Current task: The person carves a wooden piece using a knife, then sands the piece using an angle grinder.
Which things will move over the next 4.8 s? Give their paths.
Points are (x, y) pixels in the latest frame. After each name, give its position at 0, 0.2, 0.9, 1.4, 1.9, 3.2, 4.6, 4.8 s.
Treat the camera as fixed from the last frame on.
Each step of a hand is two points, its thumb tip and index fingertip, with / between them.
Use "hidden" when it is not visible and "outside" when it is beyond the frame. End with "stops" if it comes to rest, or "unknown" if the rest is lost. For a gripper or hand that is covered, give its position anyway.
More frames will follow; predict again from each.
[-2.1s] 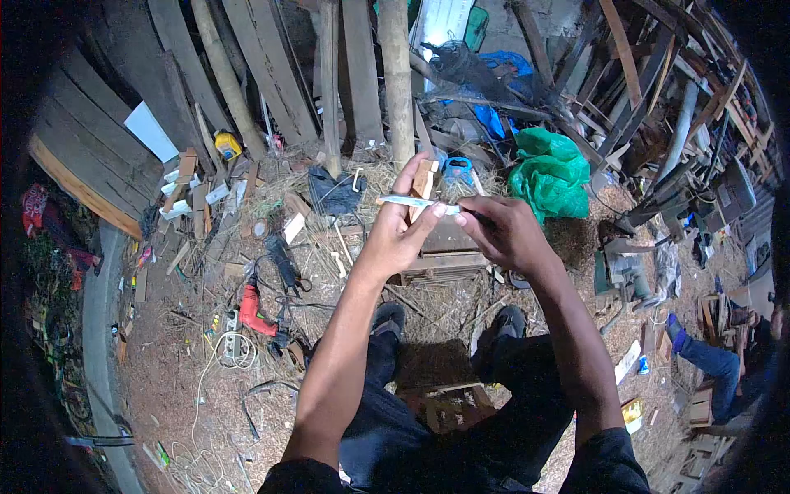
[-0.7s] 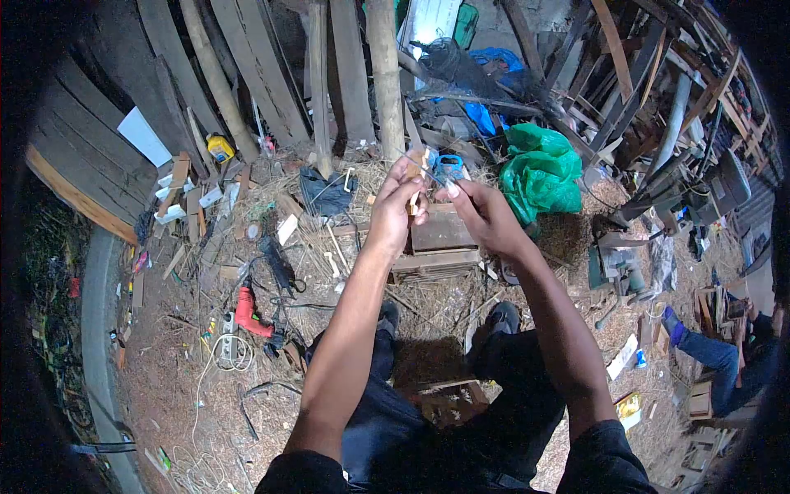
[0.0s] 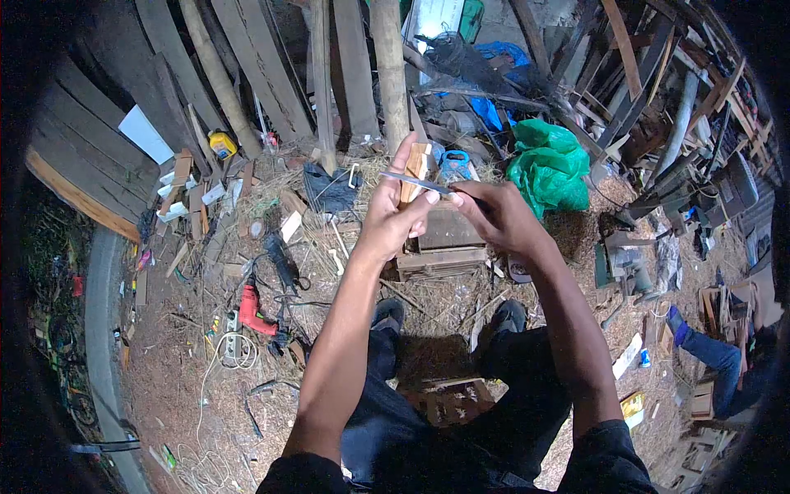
small light wooden piece: (415, 173) (418, 179) (413, 170) (418, 186) (430, 187) (428, 188) (435, 197) (434, 200)
left hand: (438, 195)/(412, 137) (440, 198)/(421, 145) (433, 173)/(417, 150) (386, 161)/(420, 153) (425, 179)/(429, 163) (419, 182)/(426, 164) (432, 195)/(443, 177) (427, 200)/(443, 185)
right hand: (456, 200)/(453, 193) (460, 206)/(455, 194) (454, 194)/(456, 178) (457, 192)/(443, 185) (457, 206)/(451, 188) (457, 208)/(447, 177) (457, 205)/(462, 198) (465, 207)/(468, 197)

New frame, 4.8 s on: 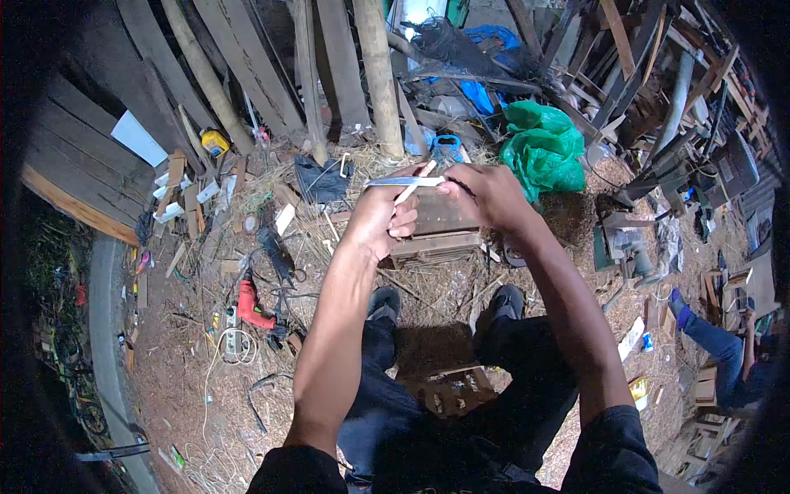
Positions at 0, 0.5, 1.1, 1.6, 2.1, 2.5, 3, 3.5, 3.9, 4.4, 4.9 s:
small light wooden piece: (415, 183) (393, 170) (414, 163) (404, 166) (393, 165) (408, 157) (427, 200) (403, 160) (402, 152) (408, 155) (417, 165)
black-handled knife: (432, 182) (428, 170) (416, 166) (439, 167) (458, 145) (459, 141) (457, 165) (434, 171) (432, 165) (437, 164) (442, 178)
left hand: (406, 183)/(424, 167) (386, 164)/(400, 147) (408, 157)/(411, 140) (394, 160)/(404, 140) (385, 156)/(394, 149) (405, 157)/(406, 149) (420, 179)/(443, 189) (415, 169)/(417, 158) (415, 158)/(408, 138) (417, 159)/(417, 153) (430, 171)/(423, 150)
right hand: (447, 189)/(450, 179) (442, 182)/(449, 180) (430, 179)/(430, 154) (454, 176)/(446, 157) (455, 153)/(455, 155) (439, 168)/(440, 166) (451, 182)/(450, 170) (454, 184)/(449, 169) (449, 177)/(446, 159) (453, 177)/(451, 161) (462, 189)/(459, 173)

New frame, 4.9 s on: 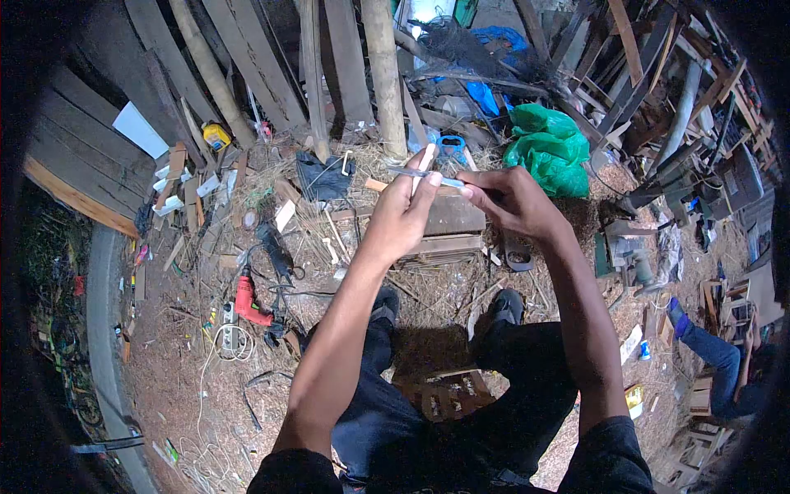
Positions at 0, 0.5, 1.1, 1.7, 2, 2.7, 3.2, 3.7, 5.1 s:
black-handled knife: (448, 183) (444, 166) (449, 180) (442, 194) (437, 190) (451, 187) (446, 177) (453, 172) (446, 173)
left hand: (436, 176)/(429, 152) (431, 161)/(430, 174) (431, 176)/(445, 174) (423, 198)/(424, 170) (432, 187)/(426, 164) (446, 185)/(436, 161) (438, 180)/(422, 181) (432, 168)/(427, 167) (437, 177)/(426, 185)
right hand: (468, 194)/(465, 178) (462, 179)/(461, 162) (469, 192)/(463, 177) (462, 204)/(455, 189) (460, 203)/(454, 186) (470, 198)/(463, 182) (466, 191)/(463, 176) (468, 185)/(466, 174) (465, 186)/(463, 166)

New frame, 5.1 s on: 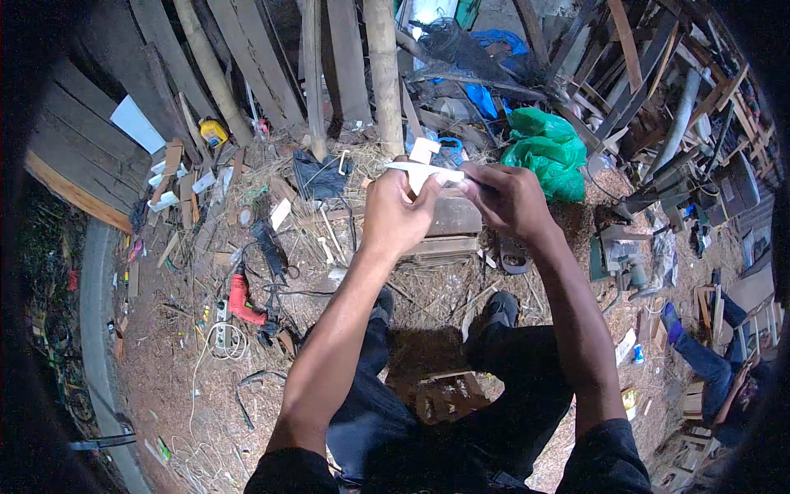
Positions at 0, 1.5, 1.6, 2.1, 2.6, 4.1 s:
left hand: (438, 179)/(426, 186) (446, 189)/(440, 195) (449, 186)/(443, 198) (432, 165)/(444, 165) (433, 177)/(429, 142) (422, 172)/(414, 139)

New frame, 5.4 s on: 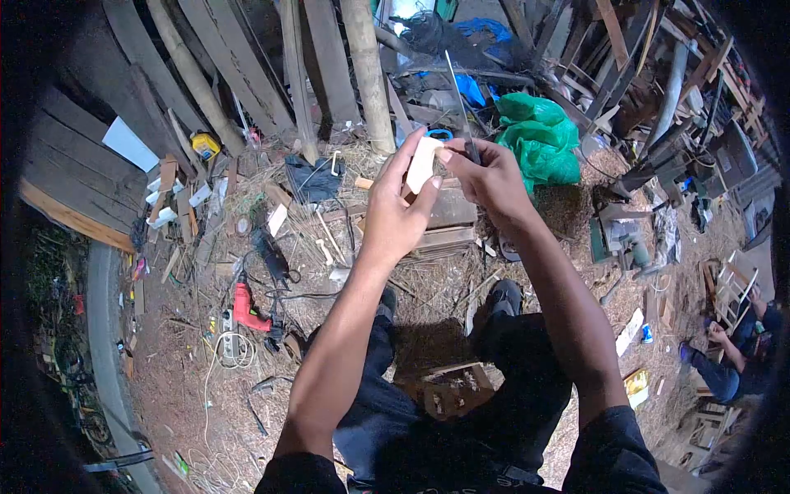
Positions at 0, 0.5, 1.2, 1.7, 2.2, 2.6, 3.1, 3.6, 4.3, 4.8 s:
small light wooden piece: (423, 164) (424, 163) (432, 161) (385, 151) (399, 140) (431, 124) (408, 177) (388, 161) (390, 153) (397, 148)
black-handled knife: (465, 121) (467, 126) (473, 133) (477, 127) (453, 131) (488, 122) (457, 141) (426, 141) (406, 162) (406, 152)
left hand: (437, 179)/(421, 130) (432, 183)/(400, 133) (439, 173)/(425, 164) (391, 144)/(399, 141) (385, 133)/(414, 120) (347, 134)/(398, 123) (382, 157)/(419, 170) (388, 157)/(388, 150) (403, 161)/(389, 128) (395, 143)/(393, 124)
right hand: (442, 154)/(441, 154) (450, 158)/(442, 154) (454, 159)/(453, 167) (463, 144)/(465, 154) (427, 164)/(428, 161) (460, 144)/(459, 146) (445, 168)/(441, 159) (445, 167)/(437, 145) (442, 190)/(413, 159) (448, 185)/(415, 149)

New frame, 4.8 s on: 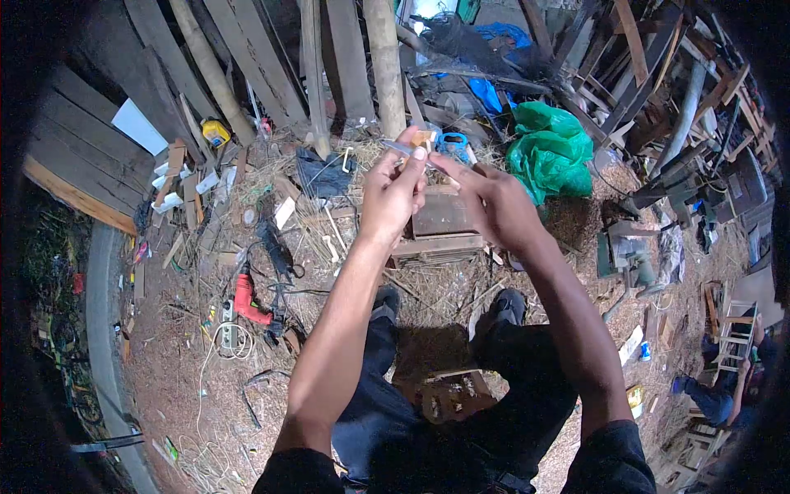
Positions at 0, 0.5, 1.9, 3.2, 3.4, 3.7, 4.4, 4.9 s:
left hand: (418, 149)/(415, 128) (406, 139)/(427, 159) (396, 140)/(418, 144) (403, 146)/(417, 136) (399, 140)/(415, 127) (398, 140)/(418, 129) (397, 142)/(426, 130) (393, 140)/(419, 132)

